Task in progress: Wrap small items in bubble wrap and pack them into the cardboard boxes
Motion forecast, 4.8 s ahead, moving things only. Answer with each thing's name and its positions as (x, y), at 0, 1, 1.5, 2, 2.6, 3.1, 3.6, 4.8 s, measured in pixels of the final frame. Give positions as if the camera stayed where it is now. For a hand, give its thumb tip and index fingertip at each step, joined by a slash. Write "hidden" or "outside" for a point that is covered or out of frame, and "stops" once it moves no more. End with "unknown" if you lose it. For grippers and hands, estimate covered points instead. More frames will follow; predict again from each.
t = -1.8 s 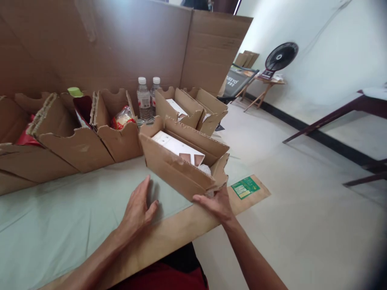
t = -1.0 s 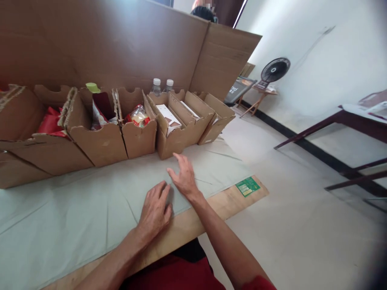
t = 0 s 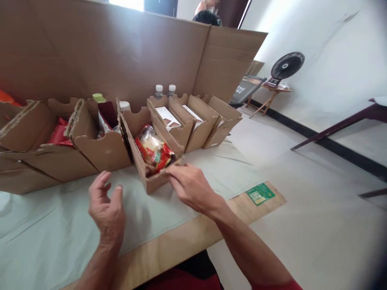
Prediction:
cardboard box with cracker packet: (151, 151) (165, 156) (188, 158) (189, 153) (188, 147) stops
bubble wrap sheet: hidden hidden hidden hidden outside outside outside (158, 253)
left hand: (120, 183)/(110, 174) (148, 193)/(134, 174) (163, 208)/(158, 181) (165, 204)/(159, 176) outside/(162, 274) outside outside (126, 226)/(123, 222)
right hand: (169, 174)/(164, 178) (193, 170)/(191, 162) (212, 171)/(210, 166) (207, 165)/(206, 160) (157, 230)/(148, 220) unknown

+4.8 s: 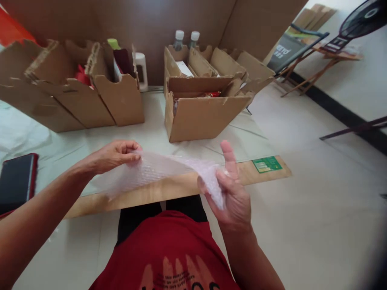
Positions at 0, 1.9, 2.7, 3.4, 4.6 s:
bubble wrap sheet: (169, 172) (170, 178) (148, 162) (146, 162) (145, 163)
right hand: (213, 168)/(216, 143) (188, 200)/(188, 175) (171, 210)/(161, 199) (161, 188)/(155, 180) (158, 187)/(152, 182)

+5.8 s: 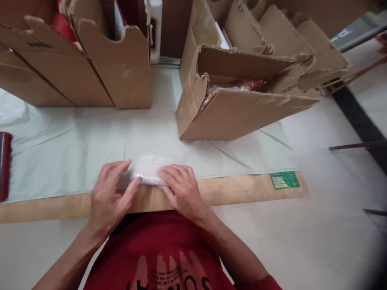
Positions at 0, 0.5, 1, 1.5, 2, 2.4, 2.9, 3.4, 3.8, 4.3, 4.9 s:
cardboard box with cracker packet: (239, 98) (239, 98) (239, 98) (235, 102) (237, 104) (237, 115) (232, 132) (197, 130) (199, 109) (175, 74) (176, 41)
bubble wrap sheet: (150, 169) (159, 192) outside (257, 119) (276, 108) (273, 126) (266, 146) (213, 153) (195, 136) hidden hidden
left hand: (136, 176)/(131, 163) (153, 193)/(154, 186) (225, 113)/(251, 82) (216, 123)/(241, 114) (193, 136)/(192, 94) (197, 153)/(187, 121) (182, 161)/(172, 128) (172, 147)/(155, 122) (174, 128)/(168, 105) (161, 123)/(149, 105) (176, 151)/(181, 128)
right hand: (162, 183)/(156, 173) (171, 204)/(170, 176) outside/(382, 90) (254, 107)/(260, 116) (324, 121)/(332, 103) (259, 147)/(264, 134) (249, 168)/(255, 155) (220, 162)/(220, 153) (208, 146)/(210, 145) (188, 117)/(187, 119) (179, 113)/(175, 99)

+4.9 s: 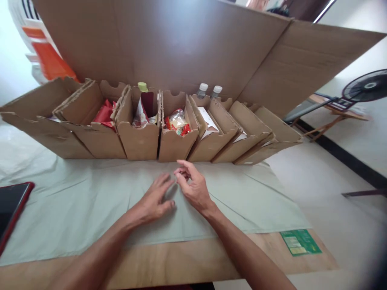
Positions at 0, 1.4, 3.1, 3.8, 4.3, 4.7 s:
cardboard box with maroon and white pouch: (140, 126) (179, 178) (212, 165) stops
bubble wrap sheet: hidden hidden outside outside (128, 213) (130, 209)
left hand: (174, 204)/(178, 179) (161, 211)/(153, 201) (20, 188)/(31, 178) outside (145, 258)/(149, 242) (91, 202)/(89, 186)
right hand: (177, 172)/(173, 159) (219, 210)/(219, 191) unknown

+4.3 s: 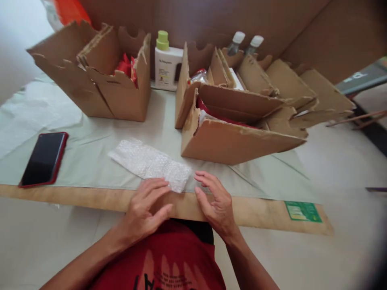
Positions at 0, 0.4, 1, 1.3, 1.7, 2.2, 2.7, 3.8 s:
bubble wrap sheet: (151, 164) (151, 164) (157, 174) (155, 175) stops
left hand: (166, 196)/(170, 186) (119, 153)/(116, 142) (124, 173)/(118, 155) (124, 183)/(121, 168) (120, 179)/(115, 183) (124, 175)/(117, 178) (160, 190)/(164, 172) (173, 200)/(175, 179)
right hand: (197, 186)/(191, 178) (178, 172)/(179, 161) (197, 180)/(194, 174) (192, 185)/(192, 169) (188, 174)/(191, 160) (188, 170)/(194, 157) (188, 170)/(193, 158) (195, 171)/(195, 166)

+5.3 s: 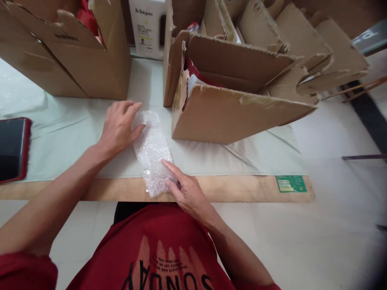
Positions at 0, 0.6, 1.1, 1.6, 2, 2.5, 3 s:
bubble wrap sheet: (152, 153) (154, 157) (154, 147) (155, 153) (153, 150) (152, 157) (152, 166)
left hand: (140, 123)/(139, 110) (142, 182)/(152, 173) (142, 166)/(139, 147) (146, 173)/(151, 168) (147, 163)/(146, 152) (145, 156)/(145, 148) (153, 178)/(150, 166)
right hand: (168, 181)/(159, 162) (173, 190)/(162, 177) (165, 177)/(155, 162) (160, 170)/(154, 169) (160, 173)/(156, 166) (156, 170)/(154, 161) (163, 174)/(157, 174)

